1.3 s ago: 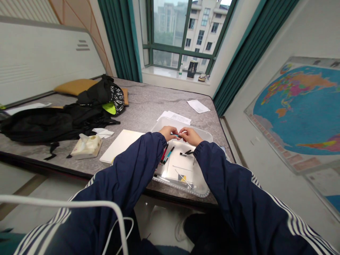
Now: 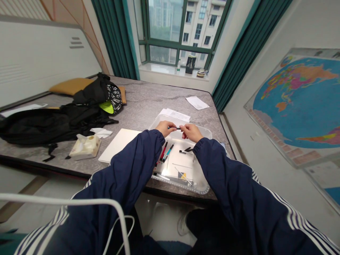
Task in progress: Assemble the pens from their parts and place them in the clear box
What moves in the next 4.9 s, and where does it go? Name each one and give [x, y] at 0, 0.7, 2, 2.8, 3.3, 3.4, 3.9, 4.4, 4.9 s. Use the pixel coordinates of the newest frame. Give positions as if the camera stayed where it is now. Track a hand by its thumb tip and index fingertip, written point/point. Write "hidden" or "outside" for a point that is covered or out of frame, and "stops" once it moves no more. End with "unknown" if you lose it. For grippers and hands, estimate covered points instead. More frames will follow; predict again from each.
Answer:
left hand: [176, 129]/[177, 129] [176, 131]/[176, 128] [177, 131]/[176, 128] [172, 133]/[174, 129] [177, 130]/[176, 126] [176, 130]/[176, 125] [174, 131]/[175, 113] [179, 126]/[179, 115] [174, 130]/[177, 127]
right hand: [180, 126]/[182, 132] [180, 125]/[182, 134] [179, 127]/[180, 130] [180, 125]/[181, 124] [178, 128]/[181, 130] [177, 130]/[180, 132] [176, 134]/[179, 134] [175, 139]/[178, 138] [192, 160]/[193, 155]

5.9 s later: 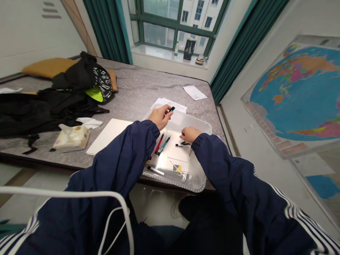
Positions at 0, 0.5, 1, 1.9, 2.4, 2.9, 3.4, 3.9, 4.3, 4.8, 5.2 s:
teal and black pen: [171, 111] [173, 112] [172, 115] [167, 116] [171, 117] [170, 117] [171, 119] stops
left hand: [173, 114]/[173, 112] [173, 116]/[173, 112] [172, 118]/[173, 115] [167, 117]/[168, 117] [172, 120]/[173, 119] [171, 120]/[175, 118] [171, 121]/[175, 120] stops
right hand: [181, 137]/[183, 137] [167, 153]/[164, 153] [158, 169]/[154, 169] [165, 130]/[162, 131] [178, 113]/[179, 111] [176, 117]/[176, 115] [175, 118]/[175, 120] [181, 112]/[179, 122] [176, 119]/[176, 121] [175, 118]/[177, 123] [177, 115]/[178, 123]

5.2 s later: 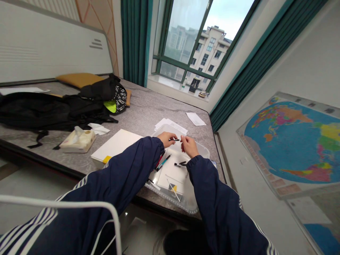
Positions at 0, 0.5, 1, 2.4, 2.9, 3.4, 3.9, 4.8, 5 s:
teal and black pen: [174, 140] [173, 140] [174, 138] [176, 145] [177, 138] [162, 158] stops
left hand: [174, 142]/[177, 140] [175, 143]/[177, 139] [175, 142]/[178, 137] [177, 150]/[176, 147] [175, 143]/[175, 141] [165, 152]/[167, 155] [166, 145]/[169, 148] [164, 152]/[169, 154] [164, 153]/[168, 155]
right hand: [181, 136]/[180, 143] [179, 139]/[179, 143] [181, 135]/[180, 141] [177, 138]/[177, 137] [189, 129]/[180, 136] [173, 140]/[173, 148] [170, 153]/[173, 158] [168, 182]/[168, 177] [160, 170]/[161, 169]

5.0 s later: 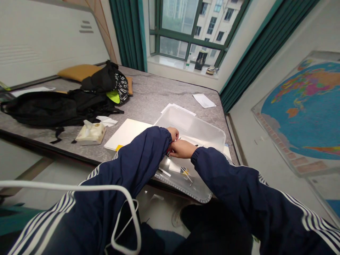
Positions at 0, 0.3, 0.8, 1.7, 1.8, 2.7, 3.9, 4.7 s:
white pen barrel: [165, 172] [165, 172] [166, 166] [182, 122] [182, 121] [177, 123] hidden hidden
clear and black pen cap: [187, 150] [187, 150] [187, 150] [187, 150] [187, 150] [187, 150] [187, 150] [175, 147]
left hand: [172, 139]/[177, 140] [174, 137]/[178, 139] [173, 138]/[177, 139] [183, 117]/[183, 122] [184, 116]/[184, 122] [174, 124]/[180, 124] [174, 128]/[178, 128] [176, 127]/[183, 118]
right hand: [170, 156]/[171, 154] [169, 176]/[160, 169] [169, 168]/[165, 167] [184, 119]/[187, 120] [183, 120]/[186, 120] [190, 158]/[190, 151] [191, 147]/[190, 145] [184, 151]/[181, 150]

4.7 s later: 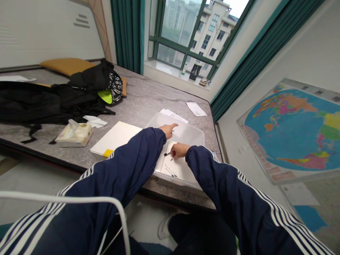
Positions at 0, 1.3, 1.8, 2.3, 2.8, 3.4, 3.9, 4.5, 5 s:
black pen grip: [180, 146] [180, 146] [180, 146] [180, 146] [180, 146] [180, 147] [177, 143] [176, 131] [176, 131]
left hand: [170, 134]/[177, 125] [173, 135]/[171, 133] [174, 135]/[171, 136] [173, 138]/[171, 137] [173, 133]/[171, 135] [172, 136]/[171, 138] [173, 134]/[171, 136] [173, 134]/[172, 130] [176, 134]/[172, 134]
right hand: [176, 159]/[173, 157] [174, 134]/[174, 133] [174, 135]/[174, 135] [173, 140]/[173, 138] [177, 135]/[176, 131] [180, 149]/[182, 145] [178, 147]/[177, 141] [176, 134]/[175, 132] [180, 147]/[182, 144]

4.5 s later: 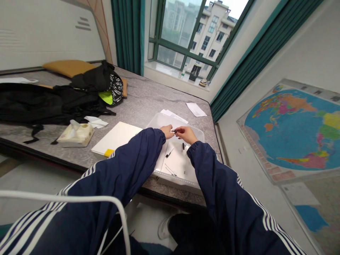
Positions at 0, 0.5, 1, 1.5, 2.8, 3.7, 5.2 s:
white pen barrel: [172, 131] [173, 132] [173, 135] [171, 136] [171, 132] [173, 128] [175, 119]
black pen grip: [176, 131] [176, 131] [176, 136] [175, 137] [176, 134] [180, 131] [179, 123]
left hand: [173, 134]/[172, 130] [176, 134]/[172, 134] [175, 139]/[171, 137] [172, 141]/[169, 138] [171, 136]/[169, 135] [175, 131]/[173, 130] [179, 118]/[177, 120]
right hand: [176, 134]/[174, 131] [180, 146]/[181, 144] [182, 152]/[180, 147] [178, 145]/[177, 142] [178, 132]/[176, 132] [181, 127]/[180, 135] [175, 127]/[175, 137]

